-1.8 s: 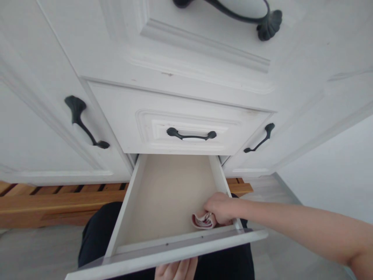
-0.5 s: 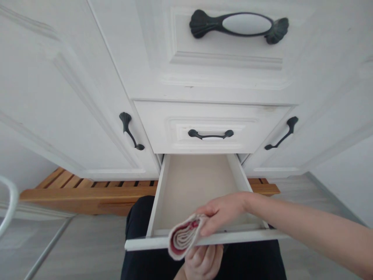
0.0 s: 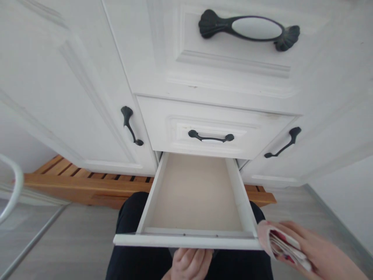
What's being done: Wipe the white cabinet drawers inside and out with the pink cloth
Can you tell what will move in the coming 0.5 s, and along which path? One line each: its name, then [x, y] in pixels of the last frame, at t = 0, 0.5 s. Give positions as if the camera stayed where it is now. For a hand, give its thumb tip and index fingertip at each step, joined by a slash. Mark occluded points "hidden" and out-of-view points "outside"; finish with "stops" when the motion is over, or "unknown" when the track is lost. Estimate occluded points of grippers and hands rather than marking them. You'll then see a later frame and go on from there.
pink patterned cloth: [281, 245] [184, 203]
right hand: [284, 252]/[267, 231] [185, 212]/[176, 197]

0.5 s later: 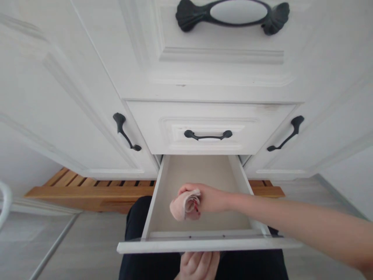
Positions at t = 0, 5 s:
pink patterned cloth: [186, 205] [179, 258]
white drawer with black handle: [204, 213] [207, 203]
left hand: [212, 256]/[217, 253] [210, 249]/[215, 243]
right hand: [187, 215]/[178, 199] [198, 264]/[183, 245]

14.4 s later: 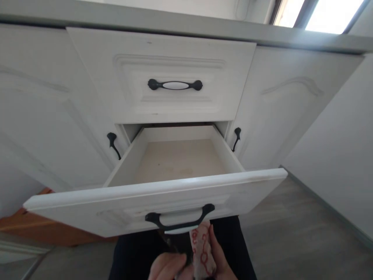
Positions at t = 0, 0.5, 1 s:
pink patterned cloth: hidden [195, 246] [188, 256]

